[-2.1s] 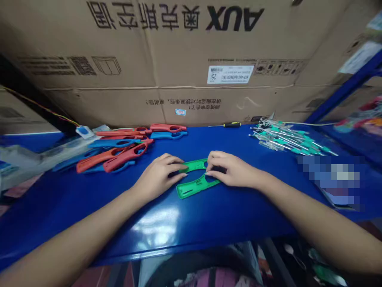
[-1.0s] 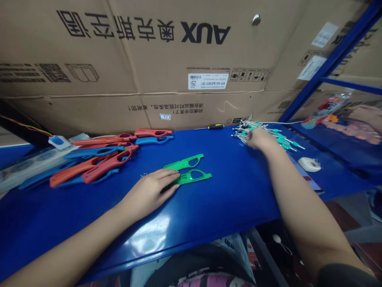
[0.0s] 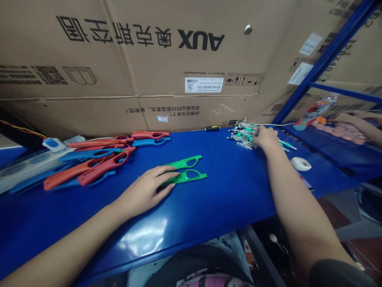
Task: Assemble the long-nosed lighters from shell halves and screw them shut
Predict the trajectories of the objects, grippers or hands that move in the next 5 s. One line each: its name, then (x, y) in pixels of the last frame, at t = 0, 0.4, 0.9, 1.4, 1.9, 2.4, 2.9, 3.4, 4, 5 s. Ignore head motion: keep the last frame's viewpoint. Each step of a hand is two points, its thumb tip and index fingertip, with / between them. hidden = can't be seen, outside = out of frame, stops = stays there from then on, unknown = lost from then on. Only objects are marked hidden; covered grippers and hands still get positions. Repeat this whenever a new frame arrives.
metal nozzle tube with teal tip and wired igniter: hidden hidden hidden (250, 129) (233, 121) (207, 140) (207, 140) (207, 141) (206, 143) (199, 153)
left hand: (174, 185)/(181, 177) (174, 186)/(181, 179) (175, 185)/(179, 175) (174, 184)/(179, 177) (170, 181)/(176, 175) (139, 177)/(145, 167) (153, 181)/(150, 172) (151, 167)/(150, 166) (154, 158)/(152, 156) (169, 182)/(168, 176)
right hand: (254, 140)/(255, 132) (249, 136)/(251, 134) (250, 134)/(250, 133) (246, 130)/(247, 129) (233, 123)/(234, 124) (206, 144)/(209, 144) (207, 143)/(210, 142) (207, 144)/(209, 143) (206, 146)/(208, 144) (201, 157)/(203, 155)

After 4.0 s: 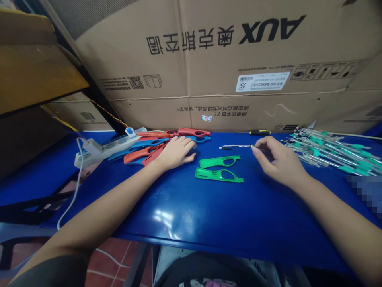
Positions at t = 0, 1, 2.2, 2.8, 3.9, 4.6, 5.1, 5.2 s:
green lighter shell half: (218, 175) (216, 175) (217, 175) (207, 177) stops
metal nozzle tube with teal tip and wired igniter: (253, 147) (243, 157) (240, 161) (237, 165) (232, 173) stops
left hand: (195, 153)/(194, 151) (207, 179)/(206, 173) (207, 178)/(207, 168) (205, 183)/(210, 166) (203, 174)/(208, 172) (203, 175)/(210, 176) (205, 174)/(212, 173) (205, 173)/(212, 173)
right hand: (253, 150)/(256, 149) (244, 161)/(246, 159) (243, 166)/(242, 163) (241, 169)/(237, 167) (235, 176)/(235, 175) stops

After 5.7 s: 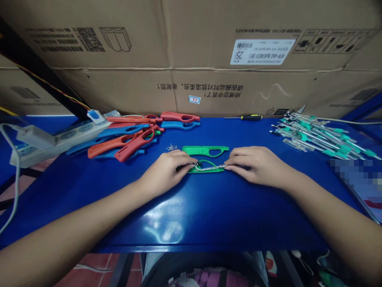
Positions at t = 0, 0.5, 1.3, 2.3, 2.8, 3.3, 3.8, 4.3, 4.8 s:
green lighter shell half: (197, 168) (197, 170) (196, 170) (199, 172) (202, 174) (202, 174) (204, 172) (200, 172) (200, 171)
metal nozzle tube with teal tip and wired igniter: (224, 167) (224, 171) (223, 170) (225, 171) (227, 170) (255, 160) (257, 161) (219, 174) (220, 171)
left hand: (194, 165)/(201, 163) (194, 167)/(202, 164) (193, 167)/(202, 165) (193, 171)/(203, 166) (188, 191)/(222, 177) (196, 180)/(209, 158) (193, 184)/(213, 170) (188, 179)/(209, 163) (191, 183)/(207, 175)
right hand: (228, 167)/(225, 168) (228, 172)/(228, 174) (227, 170)/(229, 174) (229, 171)/(233, 175) (231, 171)/(233, 172) (220, 183)/(208, 170) (219, 182)/(213, 175) (220, 174)/(219, 175) (221, 177)/(224, 179)

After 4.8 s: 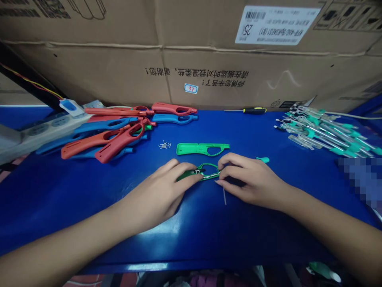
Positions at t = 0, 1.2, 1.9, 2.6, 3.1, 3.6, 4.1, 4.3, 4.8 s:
metal nozzle tube with teal tip and wired igniter: (220, 174) (218, 177) (218, 178) (224, 171) (224, 174) (225, 174) (247, 174) stops
left hand: (186, 187)/(205, 178) (185, 187)/(203, 178) (185, 186)/(204, 180) (184, 185)/(205, 179) (185, 184)/(204, 178) (185, 184)/(206, 178) (186, 181)/(206, 177) (188, 181)/(206, 173) (190, 180)/(200, 168)
right hand: (222, 181)/(224, 183) (222, 183)/(216, 179) (221, 182)/(213, 176) (221, 180)/(210, 178) (230, 172)/(220, 170) (227, 177)/(218, 172) (291, 128)/(290, 126) (303, 132)/(309, 132) (309, 138)/(308, 132)

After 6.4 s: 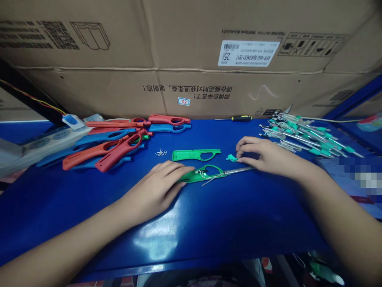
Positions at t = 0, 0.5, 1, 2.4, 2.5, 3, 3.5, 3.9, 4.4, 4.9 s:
green lighter shell half: (199, 175) (197, 177) (192, 182) (190, 186) (190, 186) (190, 186) (191, 186) stops
small teal trigger piece: (232, 158) (213, 168) (201, 177) (199, 182) (200, 182) (199, 183) (200, 183) (200, 184) (199, 183) (203, 186)
left hand: (183, 183)/(195, 171) (190, 185)/(198, 170) (188, 189)/(200, 176) (187, 192)/(198, 181) (188, 192)/(198, 182) (188, 193)/(198, 182) (188, 193)/(198, 182) (187, 193)/(198, 182) (187, 192)/(198, 181) (185, 194)/(205, 179)
right hand: (238, 160)/(238, 162) (221, 170)/(220, 171) (211, 178)/(211, 180) (212, 187)/(211, 187) (213, 189)/(212, 189) (213, 187)/(209, 187) stops

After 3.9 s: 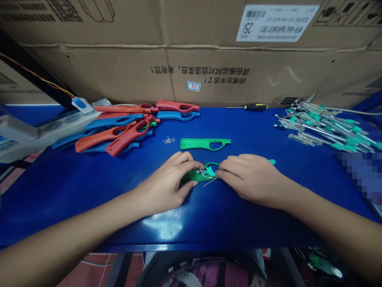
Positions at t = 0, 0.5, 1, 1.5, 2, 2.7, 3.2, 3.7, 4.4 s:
clear plastic fuel tank: hidden hidden hidden hidden (293, 135) (207, 173) (190, 155) (191, 157) (196, 163)
left hand: (195, 181)/(206, 171) (195, 180)/(206, 170) (193, 182)/(214, 169) (184, 182)/(210, 170) (189, 177)/(212, 162) (200, 173)/(210, 163) (187, 152)/(194, 154) (198, 163)/(198, 152) (201, 172)/(204, 156)
right hand: (224, 177)/(219, 176) (224, 176)/(217, 176) (225, 176)/(220, 177) (238, 150)/(230, 143) (290, 137)/(290, 136) (211, 184)/(211, 172) (213, 181)/(209, 178) (217, 180)/(212, 178) (219, 182)/(213, 181)

